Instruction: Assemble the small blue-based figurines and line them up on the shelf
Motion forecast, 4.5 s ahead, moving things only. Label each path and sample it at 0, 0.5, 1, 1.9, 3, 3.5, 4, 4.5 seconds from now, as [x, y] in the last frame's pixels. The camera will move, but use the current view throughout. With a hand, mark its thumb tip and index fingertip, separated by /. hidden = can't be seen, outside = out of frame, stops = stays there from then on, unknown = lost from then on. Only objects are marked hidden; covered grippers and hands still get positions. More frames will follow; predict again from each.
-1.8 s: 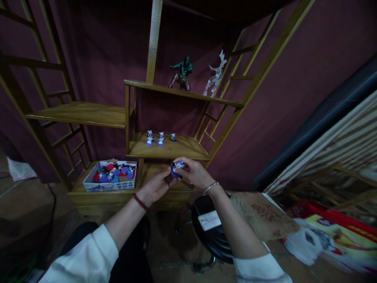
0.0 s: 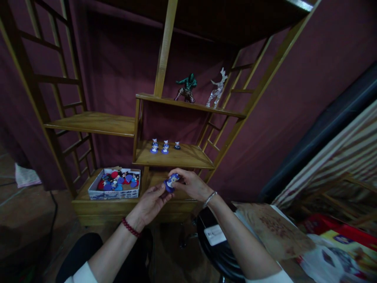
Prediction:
small white figurine with blue base: [171, 182] [165, 184] [159, 180] [163, 184] [168, 181] [166, 184] [171, 189] [172, 188]
left hand: [166, 186]/[169, 185] [160, 187]/[163, 188] [152, 185]/[155, 186] [158, 187]/[162, 188] [162, 186]/[165, 184] [161, 187]/[164, 188] [167, 191]/[169, 192] [170, 191]/[173, 191]
right hand: [172, 184]/[169, 177] [165, 186]/[161, 181] [158, 184]/[157, 175] [162, 188]/[161, 179] [169, 182]/[167, 174] [167, 186]/[163, 179] [172, 189]/[168, 183] [172, 189]/[171, 186]

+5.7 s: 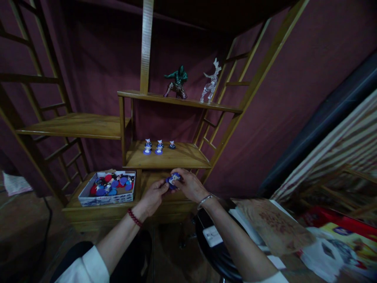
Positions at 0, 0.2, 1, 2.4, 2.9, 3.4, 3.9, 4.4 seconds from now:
small white figurine with blue base: [173, 180] [175, 175] [179, 164] [176, 163] [174, 162] [168, 165] stops
left hand: [173, 184]/[174, 183] [175, 180]/[176, 180] [177, 169]/[178, 167] [176, 171]/[177, 166] [172, 172]/[171, 166] [165, 174]/[165, 167] [159, 174]/[161, 167] [162, 173]/[163, 167]
right hand: [174, 181]/[170, 174] [176, 178]/[174, 167] [178, 167]/[177, 160] [176, 166]/[176, 158] [173, 166]/[172, 157] [168, 167]/[168, 157] [164, 167]/[164, 157] [164, 168]/[164, 158]

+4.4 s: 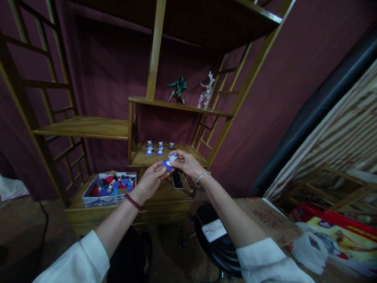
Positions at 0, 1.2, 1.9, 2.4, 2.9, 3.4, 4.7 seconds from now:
small white figurine with blue base: [170, 161] [175, 176] [181, 163] [180, 165] [174, 168] [168, 168] [143, 218]
left hand: [167, 168]/[168, 163] [173, 179]/[175, 181] [180, 166]/[182, 165] [178, 170]/[181, 166] [171, 175]/[174, 166] [163, 177]/[165, 166] [140, 219]/[142, 218]
right hand: [169, 163]/[169, 156] [175, 179]/[172, 174] [181, 167]/[178, 161] [180, 168]/[178, 162] [174, 170]/[173, 164] [168, 171]/[168, 164] [144, 217]/[138, 215]

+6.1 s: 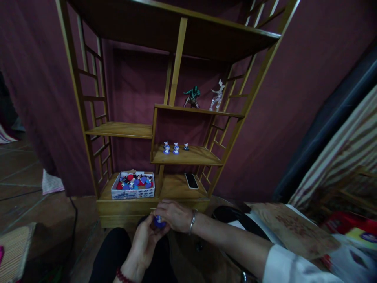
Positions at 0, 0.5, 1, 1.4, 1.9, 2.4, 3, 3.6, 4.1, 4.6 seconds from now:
small white figurine with blue base: [158, 222] [168, 210] [177, 208] [180, 198] [184, 181] [189, 171] [193, 166] [197, 158] [194, 156] [186, 156]
left hand: [156, 215]/[159, 213] [165, 206]/[169, 206] [174, 202]/[177, 202] [179, 194]/[181, 194] [181, 182]/[184, 181] [185, 172]/[188, 171] [191, 167]/[193, 164] [197, 163]/[198, 160] [192, 160]/[191, 156] [184, 161]/[183, 156]
right hand: [160, 223]/[154, 219] [171, 210]/[167, 209] [179, 207]/[173, 206] [182, 197]/[178, 197] [185, 183]/[182, 177] [190, 172]/[187, 166] [194, 168]/[191, 165] [198, 160]/[195, 158] [195, 156]/[193, 151] [187, 157]/[185, 151]

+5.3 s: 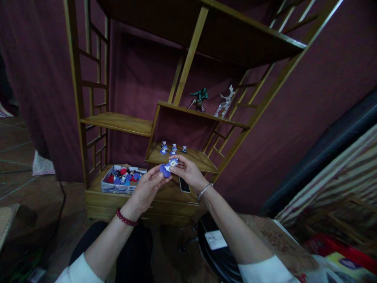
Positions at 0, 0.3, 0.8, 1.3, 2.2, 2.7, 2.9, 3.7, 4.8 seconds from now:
small white figurine with blue base: [169, 167] [162, 171] [152, 203] [170, 204] [177, 202] [171, 200] [169, 198] [154, 195] [160, 186]
left hand: [164, 174]/[166, 167] [159, 178]/[161, 170] [151, 206]/[152, 204] [167, 202]/[169, 200] [173, 197]/[175, 196] [168, 197]/[169, 199] [165, 198]/[166, 199] [151, 198]/[152, 194] [157, 194]/[158, 183]
right hand: [169, 168]/[169, 159] [162, 174]/[162, 164] [154, 206]/[151, 200] [172, 205]/[168, 199] [177, 201]/[175, 197] [173, 202]/[169, 197] [168, 200]/[166, 197] [155, 197]/[154, 188] [161, 188]/[162, 180]

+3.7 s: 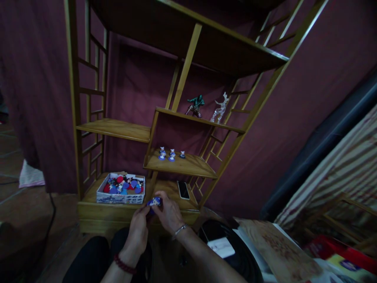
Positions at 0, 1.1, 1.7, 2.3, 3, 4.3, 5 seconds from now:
small white figurine with blue base: [154, 204] [161, 194] [160, 190] [156, 195] [153, 199] [161, 188] [174, 187]
left hand: [151, 207]/[152, 202] [159, 202]/[159, 191] [158, 197]/[160, 187] [153, 201]/[156, 193] [147, 206]/[153, 205] [159, 194]/[160, 186] [174, 191]/[173, 185]
right hand: [155, 206]/[154, 196] [161, 196]/[162, 187] [160, 191]/[160, 184] [156, 197]/[155, 188] [152, 203]/[148, 193] [163, 190]/[161, 181] [174, 188]/[173, 183]

